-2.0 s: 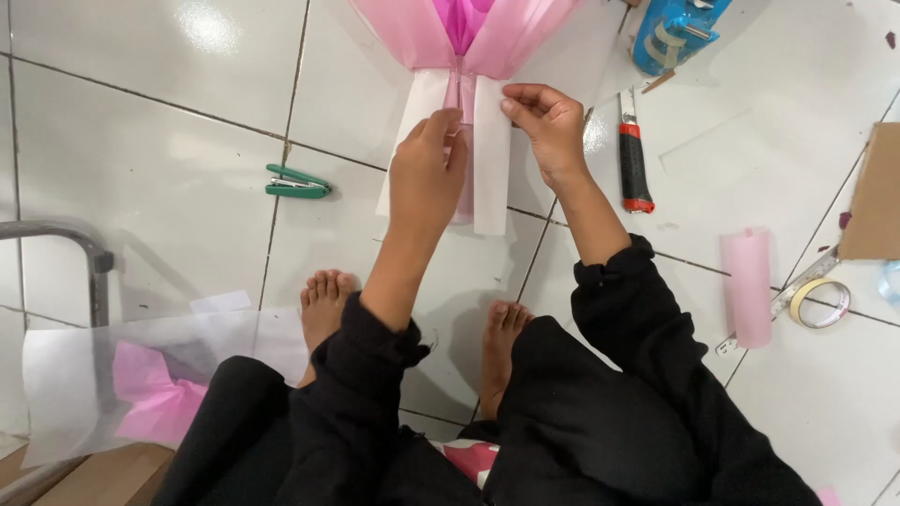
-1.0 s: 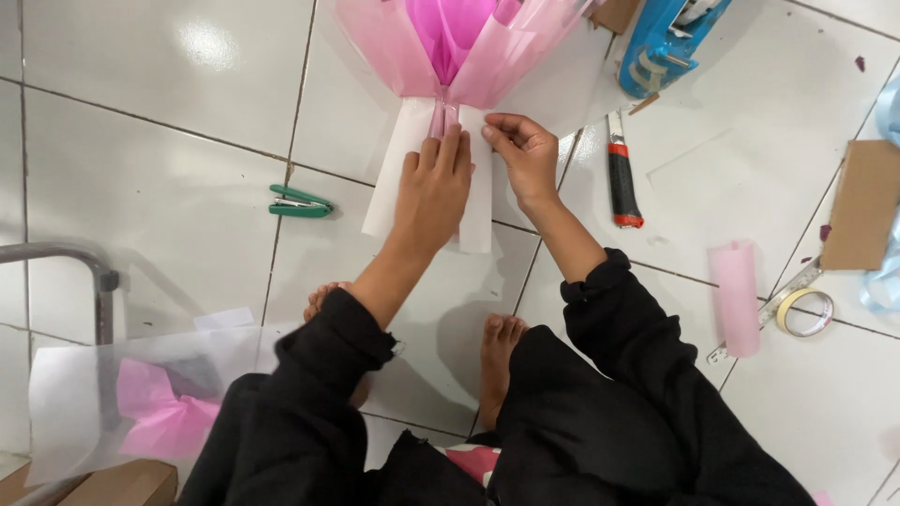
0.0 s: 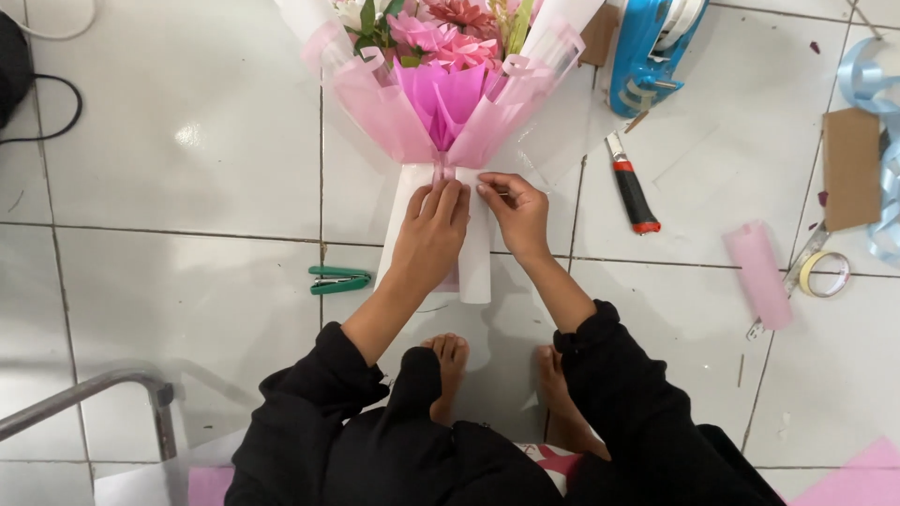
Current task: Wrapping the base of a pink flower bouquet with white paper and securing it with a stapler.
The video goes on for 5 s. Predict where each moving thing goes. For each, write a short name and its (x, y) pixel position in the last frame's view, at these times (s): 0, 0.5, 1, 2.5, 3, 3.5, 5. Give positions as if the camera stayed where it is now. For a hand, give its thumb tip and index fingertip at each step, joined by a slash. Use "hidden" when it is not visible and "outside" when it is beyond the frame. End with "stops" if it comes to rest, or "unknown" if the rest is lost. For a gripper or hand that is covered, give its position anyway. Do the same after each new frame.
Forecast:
left hand: (463, 211)/(466, 190) (464, 208)/(462, 183) (463, 209)/(460, 182) (478, 199)/(471, 167) (468, 195)/(471, 167) (434, 190)/(451, 171) (438, 187)/(460, 165)
right hand: (479, 185)/(480, 175) (475, 176)/(476, 167) (478, 171)/(480, 167) (478, 165)/(475, 163) (476, 163)/(474, 164) stops

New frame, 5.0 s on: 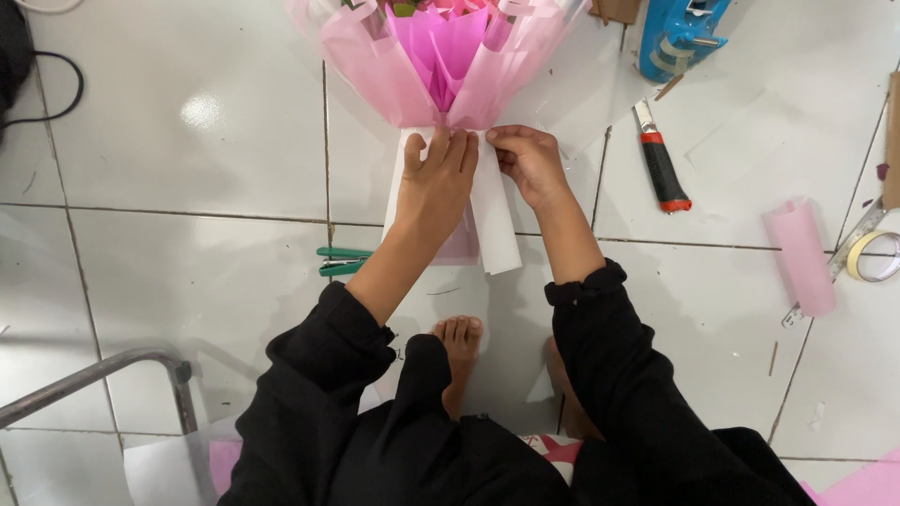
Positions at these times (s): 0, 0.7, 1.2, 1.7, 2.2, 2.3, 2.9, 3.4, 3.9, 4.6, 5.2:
pink flower bouquet: (442, 67) (441, 63) (441, 64) (435, 65) (436, 63) (437, 61) (435, 58) (440, 58) (442, 56) (438, 52) (446, 43)
white wrapping paper: (489, 202) (496, 209) (499, 208) (502, 209) (499, 218) (495, 220) (496, 223) (491, 226) (493, 227) (492, 219) (495, 217)
left hand: (448, 164)/(471, 139) (471, 141)/(482, 143) (469, 136)/(480, 139) (473, 168)/(484, 140) (486, 174)/(484, 137) (487, 173)/(483, 138) (493, 174)/(481, 141) (490, 176)/(486, 136) (488, 178)/(484, 139) (477, 168)/(486, 141) (478, 170)/(488, 139)
right hand: (485, 134)/(490, 132) (484, 134)/(487, 134) (497, 140)/(487, 134) (514, 166)/(485, 146) (507, 148)/(486, 133) (509, 130)/(503, 121) (498, 115)/(495, 120) (504, 114)/(515, 110) (516, 132)/(499, 124) (699, 64)/(692, 57) (719, 10)/(725, 14)

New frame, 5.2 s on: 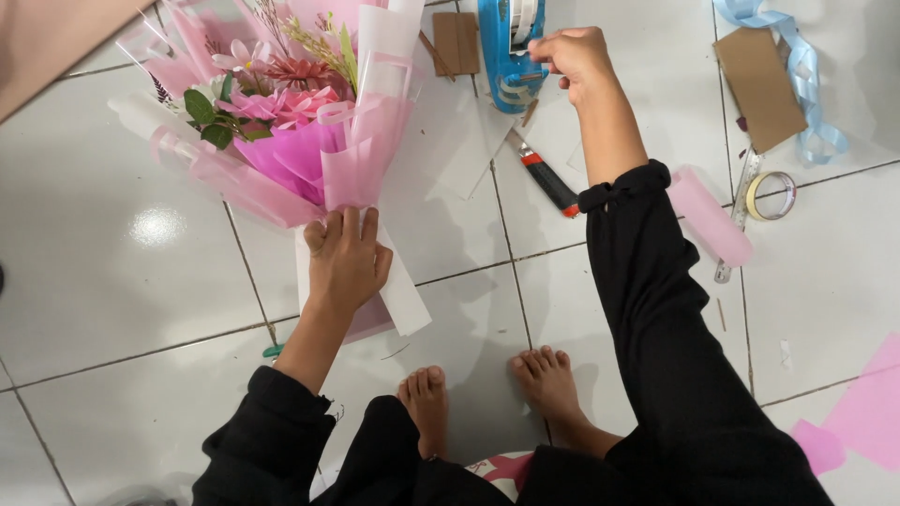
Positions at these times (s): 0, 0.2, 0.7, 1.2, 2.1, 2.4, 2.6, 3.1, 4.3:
piece of clear tape: hidden hidden hidden hidden (532, 91) (482, 159) (422, 200) (388, 210) (383, 207)
right hand: (529, 50)/(534, 52) (533, 51)/(535, 54) (533, 95)/(533, 95) (532, 98)/(535, 92) (535, 104)/(530, 70) (477, 170)/(484, 146) (430, 196)/(429, 188) (393, 210)/(405, 181) (387, 210)/(397, 196)

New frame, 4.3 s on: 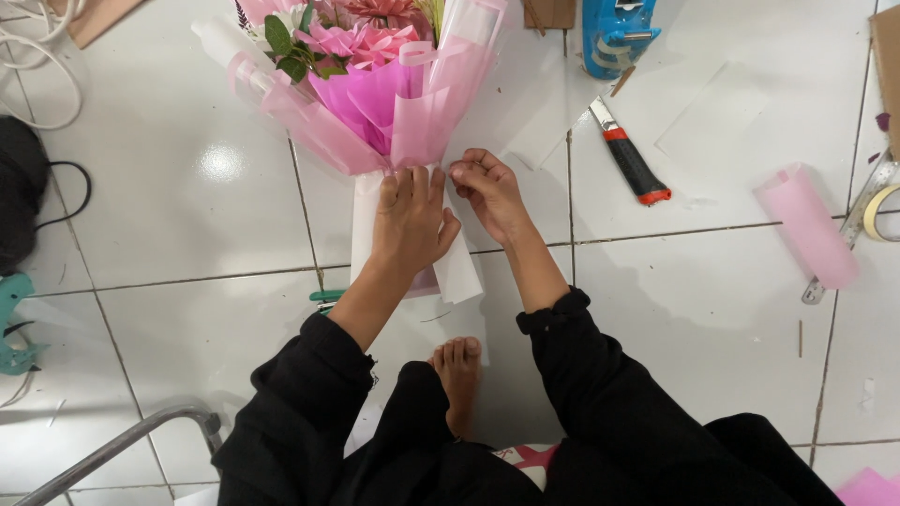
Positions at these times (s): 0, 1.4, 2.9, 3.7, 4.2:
right hand: (451, 173)/(464, 159) (435, 163)/(446, 161) (430, 167)/(443, 164) stops

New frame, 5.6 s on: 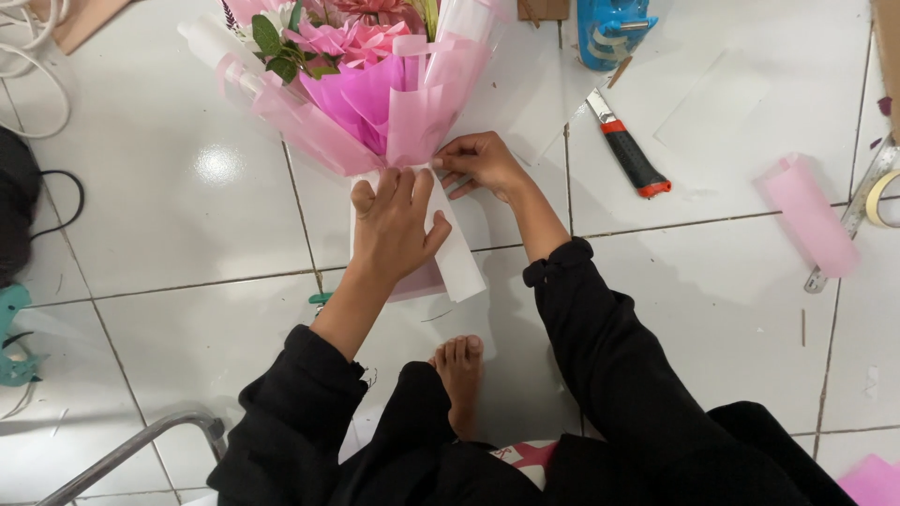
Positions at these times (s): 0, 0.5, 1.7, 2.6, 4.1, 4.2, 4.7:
left hand: (435, 211)/(424, 176) (400, 208)/(413, 194) (423, 206)/(430, 172) (407, 208)/(418, 181) (403, 216)/(413, 197) stops
right hand: (432, 163)/(434, 159) (625, 44)/(629, 60) (434, 166)/(438, 169) (658, 33)/(654, 31) (630, 28)/(627, 66) (628, 29)/(625, 68) (632, 34)/(641, 59)

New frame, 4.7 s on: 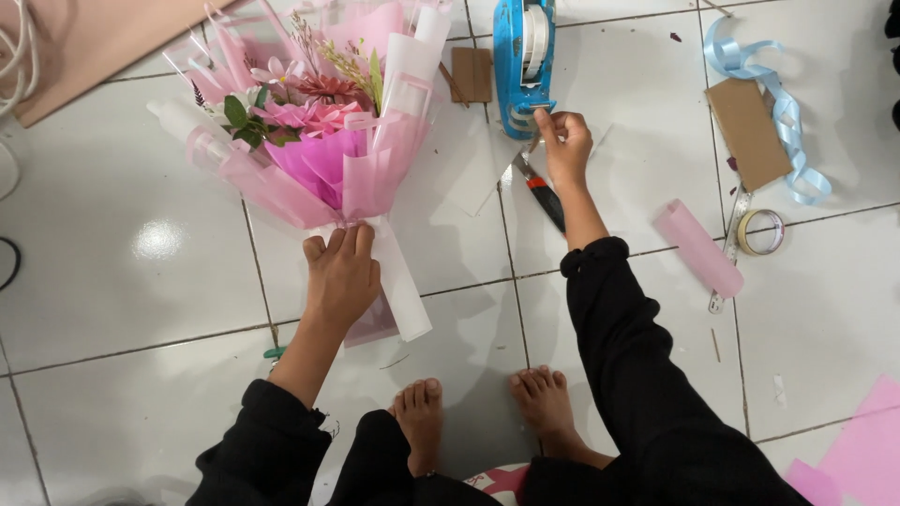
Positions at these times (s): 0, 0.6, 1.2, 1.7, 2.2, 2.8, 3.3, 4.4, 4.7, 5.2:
piece of clear tape: (541, 111) (410, 223) (346, 220) (350, 228) (354, 225) (346, 225) hidden hidden hidden hidden
left hand: (360, 259)/(368, 241) (356, 268)/(362, 238) (362, 277)/(363, 240) (367, 274)/(363, 238) (367, 276)/(364, 240) (357, 255)/(338, 245) (339, 230)/(333, 225) (331, 231)/(319, 244) (342, 249)/(348, 241) (355, 241)/(375, 230)
right hand: (539, 110)/(549, 128) (413, 230)/(411, 221) (364, 223)/(347, 218) (356, 220)/(361, 215) (365, 219)/(362, 210) (366, 219)/(358, 200) (375, 200)/(362, 188) (375, 221)/(397, 222) (416, 247)/(412, 241) (443, 325)/(413, 303)

